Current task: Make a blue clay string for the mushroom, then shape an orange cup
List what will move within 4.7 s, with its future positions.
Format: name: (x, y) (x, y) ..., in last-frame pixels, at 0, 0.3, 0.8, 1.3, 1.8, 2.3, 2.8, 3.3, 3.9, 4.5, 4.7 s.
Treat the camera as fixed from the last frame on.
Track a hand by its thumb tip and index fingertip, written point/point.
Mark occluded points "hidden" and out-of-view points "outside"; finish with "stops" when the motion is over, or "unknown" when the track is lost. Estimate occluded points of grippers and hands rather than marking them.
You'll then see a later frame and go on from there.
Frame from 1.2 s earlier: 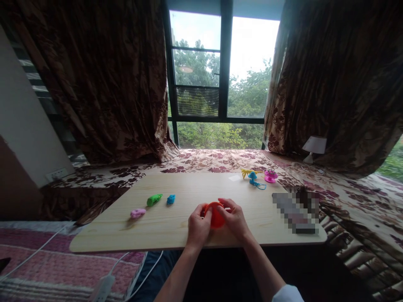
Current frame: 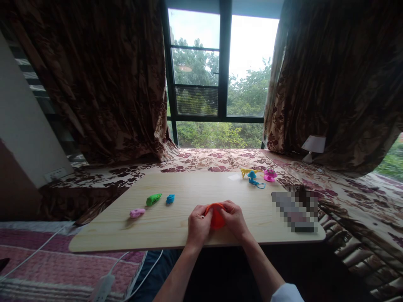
orange clay cup: (217, 216) (216, 217) (217, 220) (217, 215) (212, 209) (211, 186) (207, 191) stops
left hand: (213, 209)/(215, 206) (213, 210)/(215, 205) (215, 212)/(218, 207) (214, 210)/(215, 207) (211, 204)/(212, 202) (209, 183)/(211, 185) (203, 185)/(208, 188) (203, 188)/(207, 185) (205, 188)/(209, 188) stops
right hand: (219, 208)/(215, 208) (219, 208)/(214, 207) (217, 209)/(213, 206) (219, 207)/(214, 207) (218, 202)/(215, 196) (212, 180)/(209, 181) (209, 187)/(207, 189) (209, 188)/(205, 189) (209, 185)/(204, 182) stops

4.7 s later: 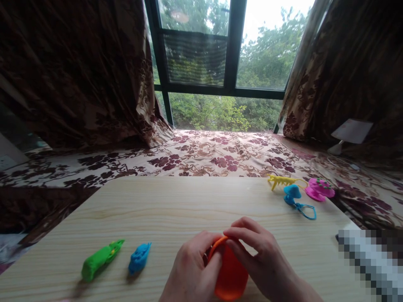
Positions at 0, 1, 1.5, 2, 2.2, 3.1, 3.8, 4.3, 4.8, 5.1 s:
orange clay cup: (229, 268) (224, 256) (215, 243) (210, 241) (209, 243) (211, 238) (213, 243) (216, 245) (216, 248) (227, 259)
left hand: (221, 246)/(233, 241) (216, 223)/(235, 230) (207, 218)/(224, 223) (206, 221)/(223, 229) (204, 220)/(220, 228) (206, 221)/(221, 220) (206, 221)/(229, 230) (209, 223)/(227, 228) (209, 222)/(227, 229) (217, 225)/(233, 225)
right hand: (232, 244)/(222, 235) (241, 237)/(234, 218) (214, 274)/(206, 250) (209, 281)/(203, 260) (205, 286)/(200, 262) (213, 280)/(206, 259) (208, 286)/(203, 262) (209, 286)/(208, 251) (227, 263)/(219, 237) (241, 243)/(229, 226)

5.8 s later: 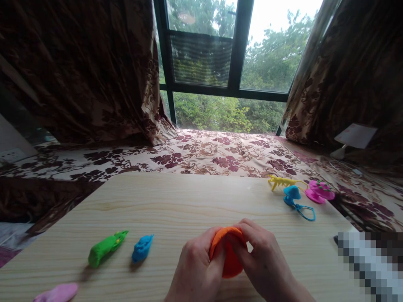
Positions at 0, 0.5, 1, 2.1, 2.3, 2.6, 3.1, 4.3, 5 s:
orange clay cup: (229, 252) (228, 257) (224, 262) outside outside outside outside outside outside
left hand: (227, 240)/(237, 230) (223, 241)/(233, 243) (220, 243)/(231, 242) outside outside outside outside outside outside
right hand: (235, 237)/(232, 245) (236, 241)/(229, 246) (231, 242)/(224, 242) outside outside outside outside outside outside

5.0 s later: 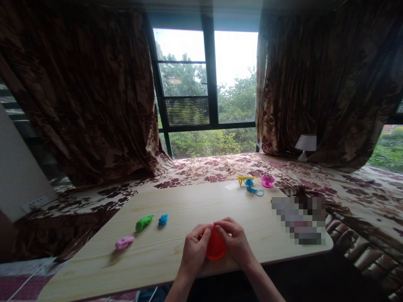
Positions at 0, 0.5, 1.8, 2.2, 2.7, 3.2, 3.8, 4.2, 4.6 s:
orange clay cup: (215, 242) (213, 238) (217, 239) (214, 239) (214, 240) (215, 242) (214, 236) (210, 235) (209, 238)
left hand: (212, 228)/(216, 223) (210, 227)/(212, 221) (212, 230)/(213, 223) (212, 230)/(212, 223) (211, 228)/(212, 221) (212, 229)/(213, 223) (210, 224)/(210, 227) (203, 223)/(206, 230) (195, 233)/(197, 228)
right hand: (219, 226)/(213, 223) (218, 227)/(215, 219) (218, 228)/(214, 224) (219, 227)/(215, 219) (219, 227)/(215, 223) (218, 227)/(213, 224) (218, 244)/(213, 235) (207, 262)/(207, 251) (210, 262)/(205, 249)

